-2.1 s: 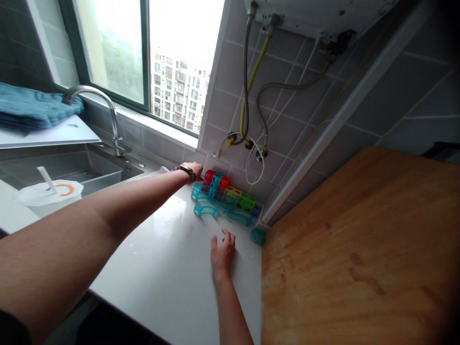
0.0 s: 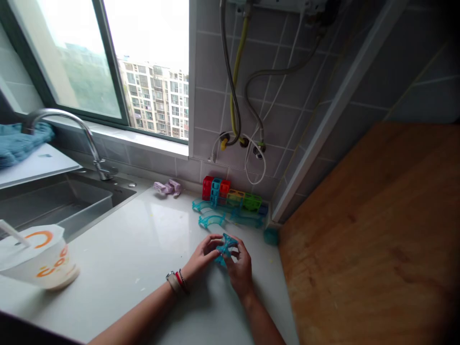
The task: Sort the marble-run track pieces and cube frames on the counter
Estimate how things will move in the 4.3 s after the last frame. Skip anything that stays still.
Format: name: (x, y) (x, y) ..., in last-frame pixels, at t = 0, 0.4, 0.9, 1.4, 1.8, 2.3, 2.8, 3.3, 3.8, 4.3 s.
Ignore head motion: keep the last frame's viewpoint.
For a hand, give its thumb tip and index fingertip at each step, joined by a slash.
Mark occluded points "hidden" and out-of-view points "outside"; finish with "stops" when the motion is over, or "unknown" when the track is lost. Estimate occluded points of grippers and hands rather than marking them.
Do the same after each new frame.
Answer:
curved teal track piece: (224, 249) (221, 259) (214, 262) (208, 262) (205, 262) (207, 265) (206, 265) (206, 264) (207, 267) (194, 247)
curved teal track piece: (228, 249) (225, 259) (229, 259) (222, 262) (216, 263) (215, 265) (213, 266) (213, 265) (214, 267) (197, 249)
left hand: (223, 253)/(223, 241) (222, 253)/(223, 248) (221, 247)/(221, 254) (217, 245)/(219, 251) (215, 244)/(213, 248) (218, 248)/(215, 250) (217, 248)/(217, 246) (218, 251)/(217, 240) (218, 250)/(218, 241) (197, 223)/(209, 233)
right hand: (223, 252)/(227, 239) (224, 248)/(225, 244) (229, 243)/(228, 246) (223, 249)/(225, 240) (222, 251)/(222, 241) (216, 252)/(217, 245) (216, 252)/(217, 245) (215, 253)/(216, 246) (216, 253)/(217, 246) (219, 251)/(216, 247)

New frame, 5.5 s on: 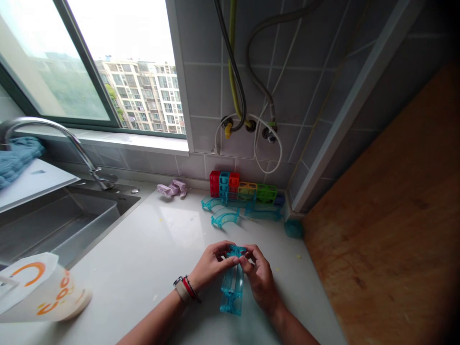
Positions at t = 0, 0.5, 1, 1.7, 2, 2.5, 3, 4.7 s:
curved teal track piece: (229, 283) (239, 275) (230, 261) (221, 234) (222, 245) (221, 243) (220, 255) (227, 264)
curved teal track piece: (236, 283) (247, 274) (248, 251) (261, 243) (262, 244) (259, 246) (257, 249) hidden
left hand: (240, 259)/(239, 251) (242, 259)/(239, 247) (236, 252)/(229, 246) (225, 235)/(229, 227) (232, 246)/(237, 238) (223, 234)/(226, 231) (223, 234)/(229, 242) (227, 242)/(233, 244)
right hand: (241, 257)/(239, 252) (247, 252)/(242, 248) (245, 250)/(248, 246) (266, 239)/(259, 238) (266, 239)/(257, 235) (262, 241)/(255, 235) (265, 243)/(254, 235) unknown

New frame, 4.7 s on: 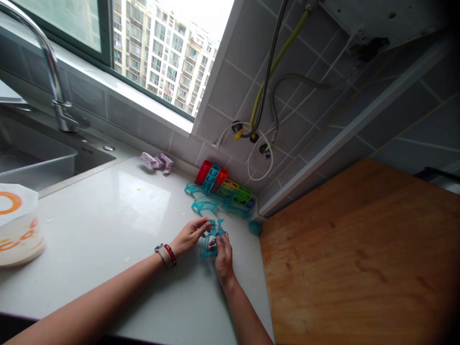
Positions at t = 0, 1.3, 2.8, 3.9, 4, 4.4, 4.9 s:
curved teal track piece: (206, 241) (214, 237) (201, 233) (200, 235) (200, 235) (200, 235) (193, 247)
curved teal track piece: hidden (218, 238) (231, 231) (224, 232) stops
left hand: (212, 224)/(214, 227) (217, 234)/(215, 219) (214, 232)/(212, 219) (210, 238)/(209, 225) (209, 239)/(209, 226) (206, 240)/(208, 227) (211, 234)/(209, 225)

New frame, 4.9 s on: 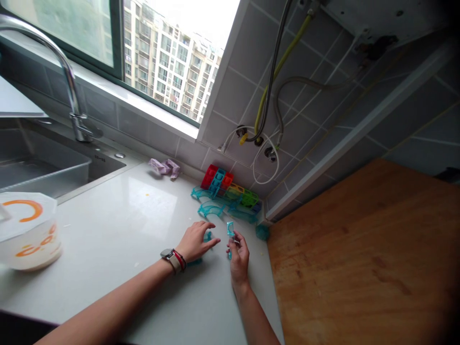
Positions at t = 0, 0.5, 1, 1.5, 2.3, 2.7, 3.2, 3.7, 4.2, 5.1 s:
curved teal track piece: (211, 211) (211, 211) (211, 211) (211, 211) (210, 209) (216, 221) (216, 244) (185, 217) (183, 223) (178, 227)
curved teal track piece: (211, 209) (211, 209) (211, 209) (211, 209) (213, 207) (228, 208) (231, 236) (228, 237) (223, 241) (215, 254)
left hand: (218, 239)/(216, 229) (214, 227)/(215, 229) (214, 227)/(216, 225) (212, 219)/(215, 213) (215, 204)/(214, 198) (225, 217)/(220, 209) (230, 242)/(220, 229) (186, 219)/(181, 213) (181, 223)/(177, 216) (185, 217)/(178, 214)
right hand: (232, 239)/(234, 232) (234, 240)/(240, 233) (235, 240)/(239, 233) (232, 244)/(227, 242) (230, 245)/(224, 244) (234, 242)/(232, 233) (233, 245)/(226, 242) (232, 242)/(227, 234) (224, 246)/(225, 239) (214, 256)/(217, 252)

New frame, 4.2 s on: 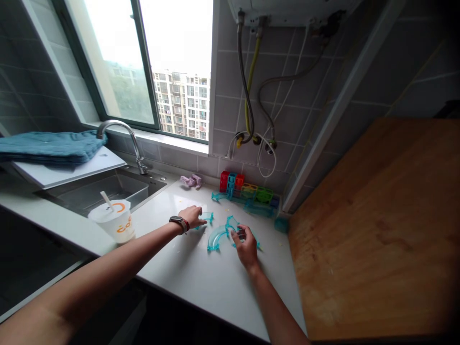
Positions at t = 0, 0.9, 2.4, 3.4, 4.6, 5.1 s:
curved teal track piece: (233, 228) (227, 238) (236, 253) stops
curved teal track piece: (221, 197) (221, 197) hidden (232, 219) (196, 196) (175, 197)
curved teal track piece: (221, 196) (221, 196) hidden (242, 227) (241, 222) (230, 210)
right hand: (233, 230)/(237, 227) (225, 239)/(230, 237) (235, 231)/(237, 241) (238, 234)/(242, 223) (242, 229)/(242, 230) (234, 218)/(240, 214)

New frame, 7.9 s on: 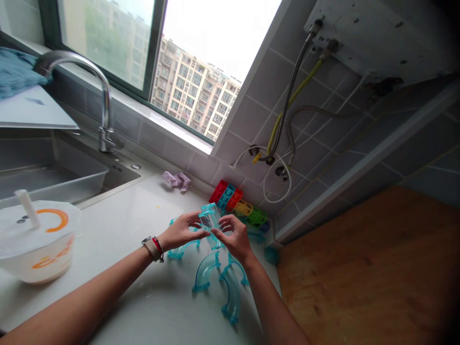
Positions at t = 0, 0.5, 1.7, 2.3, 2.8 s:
straight teal track piece: (208, 220) (203, 215) (209, 240) (216, 208) (210, 219)
straight teal track piece: (214, 221) (257, 246) (269, 265) stops
left hand: (210, 235)/(212, 222) (206, 221)/(204, 213) (212, 251)/(217, 226) (188, 201)/(193, 202) (191, 204)/(197, 209)
right hand: (211, 231)/(218, 224) (256, 250)/(261, 244) (211, 250)/(208, 237) (218, 215)/(222, 210) (221, 213)/(225, 211)

